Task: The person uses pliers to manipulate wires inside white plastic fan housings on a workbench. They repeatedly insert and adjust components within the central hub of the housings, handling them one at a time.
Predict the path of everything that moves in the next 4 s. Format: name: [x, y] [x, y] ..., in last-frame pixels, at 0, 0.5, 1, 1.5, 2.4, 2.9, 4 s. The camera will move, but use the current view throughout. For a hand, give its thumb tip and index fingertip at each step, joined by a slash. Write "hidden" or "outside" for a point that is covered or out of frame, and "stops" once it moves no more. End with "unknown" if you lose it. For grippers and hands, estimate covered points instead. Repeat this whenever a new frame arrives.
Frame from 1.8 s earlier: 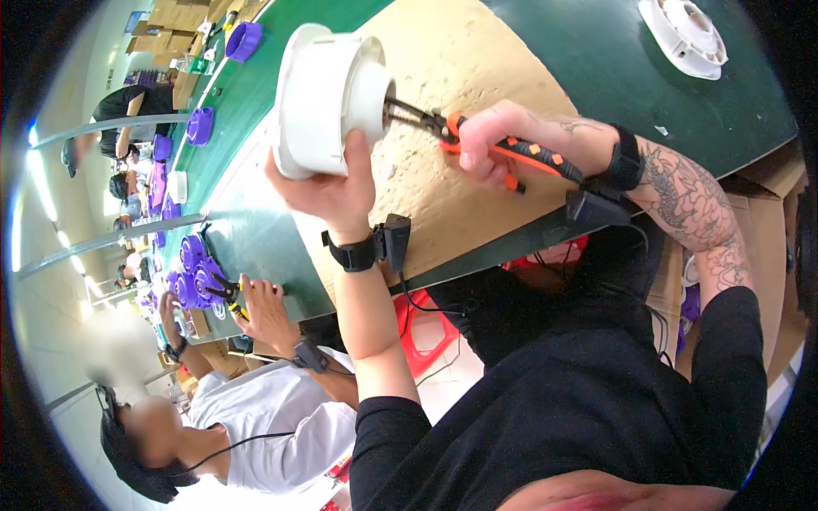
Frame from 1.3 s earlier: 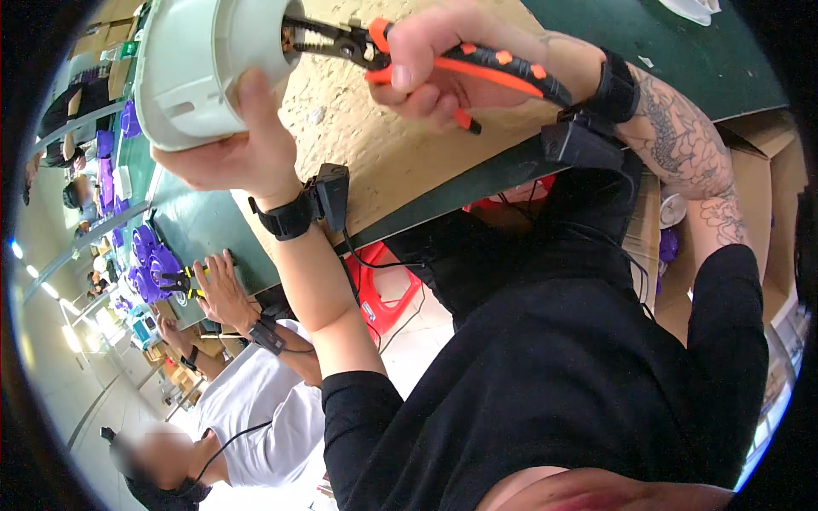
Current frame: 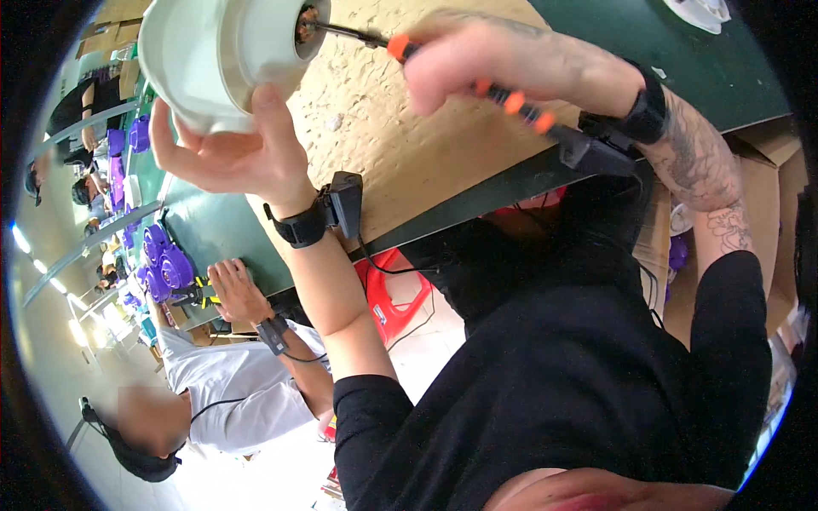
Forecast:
white plastic fan housing: [227, 54] [214, 85] [197, 61] [228, 32] [223, 18] [263, 32] [320, 14]
orange and black pliers: [394, 46] [310, 83] [275, 50] [306, 33] outside outside outside
left hand: [265, 71]/[158, 103] [217, 102]/[170, 110] [202, 75]/[162, 91] [236, 41]/[187, 61] [227, 21]/[194, 50] [205, 47]/[224, 27] [260, 7]/[274, 9]
right hand: [425, 100]/[432, 91] [321, 99]/[351, 109] [297, 67]/[310, 81] [312, 42]/[324, 69] [359, 14]/[380, 35] [386, 22]/outside outside

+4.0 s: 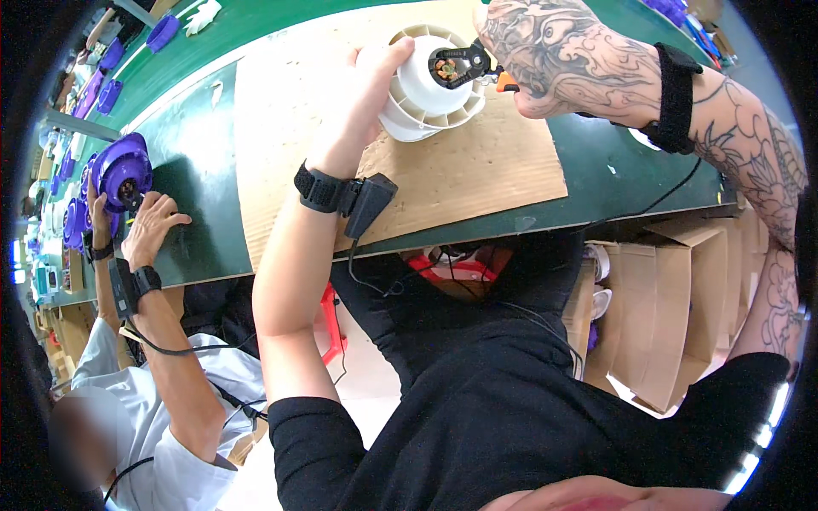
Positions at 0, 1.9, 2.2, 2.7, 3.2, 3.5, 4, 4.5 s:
white plastic fan housing: [432, 83] [395, 35] [402, 37] [407, 40] [406, 44] [402, 37] [404, 52] [385, 61]
orange and black pliers: [488, 64] [485, 111] [483, 111] [484, 118] [479, 130] [483, 134] [471, 146] [457, 138]
left hand: [409, 40]/[385, 45] [411, 58]/[355, 28] [401, 52]/[349, 20] [396, 52]/[357, 32] [390, 56]/[352, 41] [401, 61]/[346, 30] [415, 70]/[350, 41] [400, 59]/[343, 58]
right hand: [521, 81]/[526, 41] [487, 126]/[495, 122] [506, 145]/[476, 156] [513, 144]/[471, 171] [519, 153]/[476, 178] [472, 168]/[472, 157] [463, 174]/[476, 177] [451, 170]/[471, 180]

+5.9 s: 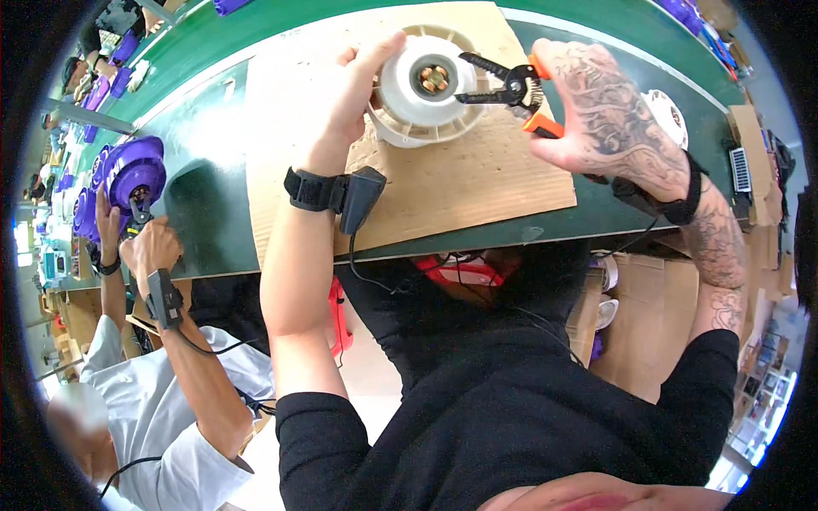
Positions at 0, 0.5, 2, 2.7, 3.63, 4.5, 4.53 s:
white plastic fan housing: [426, 86] [445, 100] [447, 49] [469, 54] [427, 57] [442, 70] [445, 72]
orange and black pliers: [527, 88] [521, 87] [532, 69] [542, 83] [558, 104] [523, 162] [529, 154]
left hand: [396, 35]/[393, 49] [422, 47]/[408, 58] [477, 51]/[423, 15] [495, 72]/[449, 12] [395, 28]/[399, 22] [406, 38]/[415, 32] [411, 40]/[420, 34]
right hand: [544, 131]/[537, 60] [549, 124]/[554, 65] [550, 104]/[559, 72] [554, 116]/[561, 83] [567, 122]/[547, 131] [536, 172]/[524, 141] [539, 166]/[528, 134]

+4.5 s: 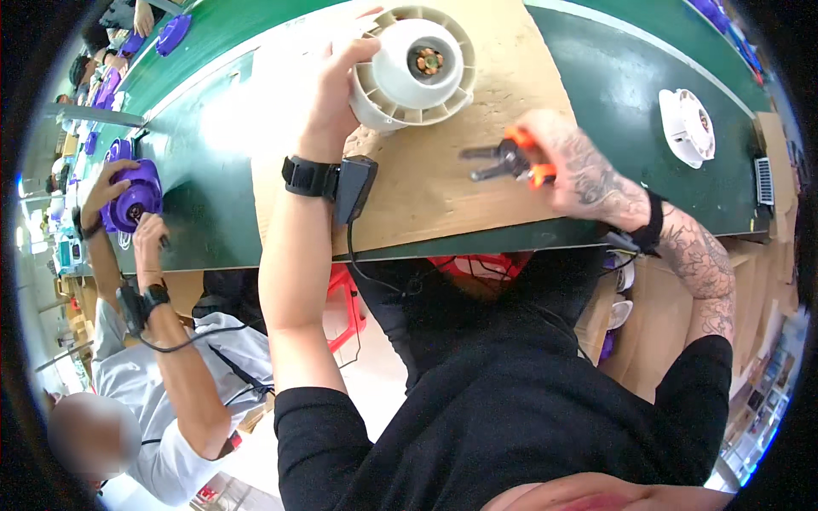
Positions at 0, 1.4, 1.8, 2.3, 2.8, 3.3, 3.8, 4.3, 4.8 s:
white plastic fan housing: [412, 68] [425, 105] [371, 48] [368, 42] [389, 30] [365, 32] [335, 17] [358, 7] outside
orange and black pliers: [516, 157] [490, 75] [485, 50] [479, 52] [496, 67] [474, 73] [432, 63] [447, 52] [462, 28]
left hand: [364, 38]/[381, 28] [398, 59]/[415, 63] [364, 40]/outside [390, 38]/[342, 1] [404, 49]/outside [383, 32]/outside [355, 33]/[285, 21] [362, 26]/[301, 12] outside
right hand: [530, 171]/[514, 133] [560, 87]/[512, 29] [523, 88]/[530, 68] [507, 84]/[504, 36] [504, 110]/[515, 89] [497, 113]/[497, 127] [447, 103]/[454, 89] [461, 96]/[467, 67] [475, 71]/[475, 92]

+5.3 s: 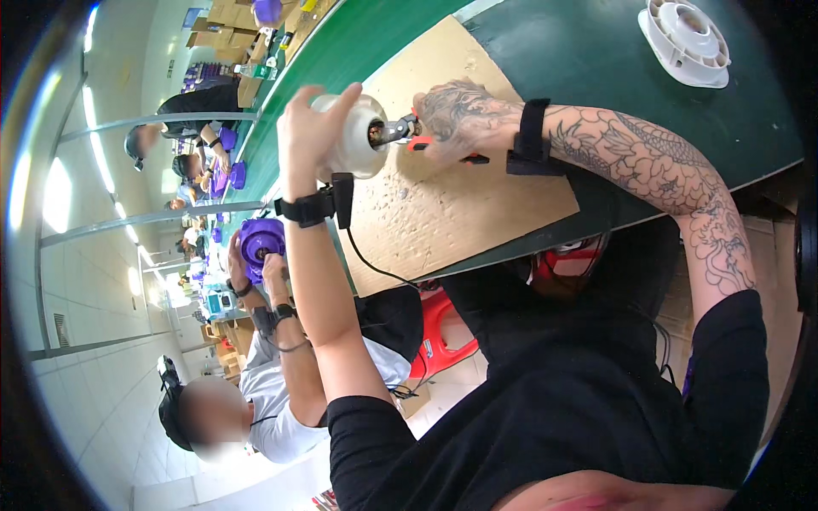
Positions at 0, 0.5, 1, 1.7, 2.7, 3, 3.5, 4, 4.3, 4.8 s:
white plastic fan housing: [348, 135] [309, 108] [308, 85] [318, 98] [353, 64] [359, 31] [365, 35] [294, 81] [371, 121] [416, 114]
orange and black pliers: [409, 129] [367, 121] [366, 98] [377, 112] [392, 96] [393, 54] [400, 65] [379, 112] [380, 59] [431, 72]
left hand: [353, 91]/[317, 95] [297, 111]/[271, 126] [300, 117]/[265, 126] [308, 127]/[261, 138] [349, 40]/[303, 54] [344, 1]/[310, 22] [353, 12]/[321, 31] [250, 71]/[259, 98] [305, 92]/[341, 108] [372, 102]/[373, 92]
right hand: [433, 150]/[442, 133] [386, 149]/[408, 152] [382, 120]/[400, 130] [396, 133]/[410, 142] [398, 133]/[418, 133] [393, 65]/[406, 89] [396, 75]/[413, 89] [392, 150]/[406, 146] [402, 100]/[408, 72] [474, 82]/[414, 41]

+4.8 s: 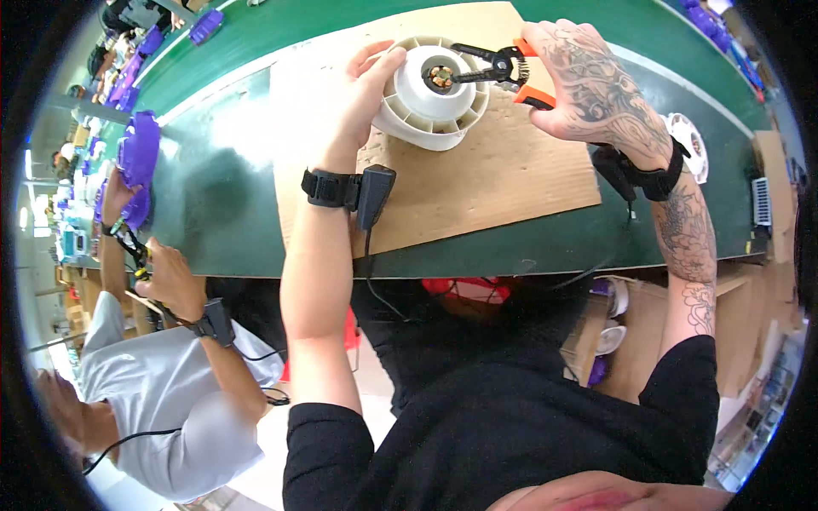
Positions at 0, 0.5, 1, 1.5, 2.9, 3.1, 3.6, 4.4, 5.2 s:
white plastic fan housing: [429, 92] [445, 87] [447, 88] [411, 38] [391, 17] [388, 16] [493, 41] [492, 48] [463, 61]
orange and black pliers: [511, 66] [519, 68] [517, 70] [505, 93] [488, 69] [487, 77] [598, 120] [597, 171] [589, 155]
left hand: [400, 54]/[390, 46] [418, 50]/[407, 40] [424, 49]/[407, 36] [417, 47]/[378, 13] [424, 57]/[373, 4] [414, 53]/[360, 10] [516, 74]/outside [515, 143]/[404, 25] [486, 110]/[415, 35]
right hand: [543, 100]/[522, 31] [564, 102]/[545, 36] [557, 109]/[543, 43] [541, 129]/[537, 136] [505, 104]/[519, 78] [509, 112]/[513, 116] [614, 168]/[599, 147] [605, 248]/[593, 216] [600, 221]/[583, 199]

